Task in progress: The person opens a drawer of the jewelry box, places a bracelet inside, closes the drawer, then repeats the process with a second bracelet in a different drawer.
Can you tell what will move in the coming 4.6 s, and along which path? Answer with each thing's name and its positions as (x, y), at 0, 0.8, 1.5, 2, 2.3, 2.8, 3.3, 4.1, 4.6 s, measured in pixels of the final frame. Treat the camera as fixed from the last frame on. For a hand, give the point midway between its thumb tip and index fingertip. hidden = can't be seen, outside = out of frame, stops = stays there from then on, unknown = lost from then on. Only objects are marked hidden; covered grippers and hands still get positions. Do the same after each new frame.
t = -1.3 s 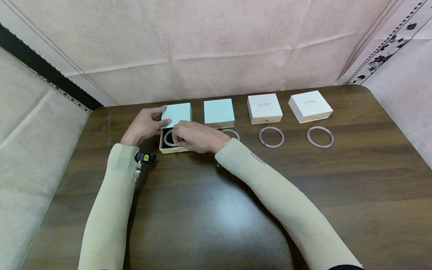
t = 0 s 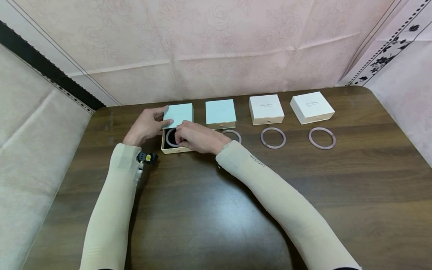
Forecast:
right hand: (180, 146) (177, 145) (177, 151) (181, 154) (182, 156) (182, 153) stops

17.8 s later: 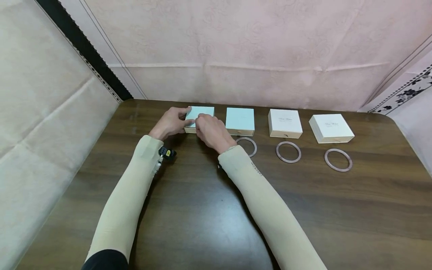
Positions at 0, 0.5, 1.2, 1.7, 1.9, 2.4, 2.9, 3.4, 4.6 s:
left hand: (191, 113) (191, 113) (191, 113) (186, 106) (189, 102) (207, 109) (218, 113) (227, 114) (232, 118)
right hand: (198, 133) (198, 132) (201, 135) (206, 132) (210, 131) (223, 130) (233, 129) (237, 134) (240, 134)

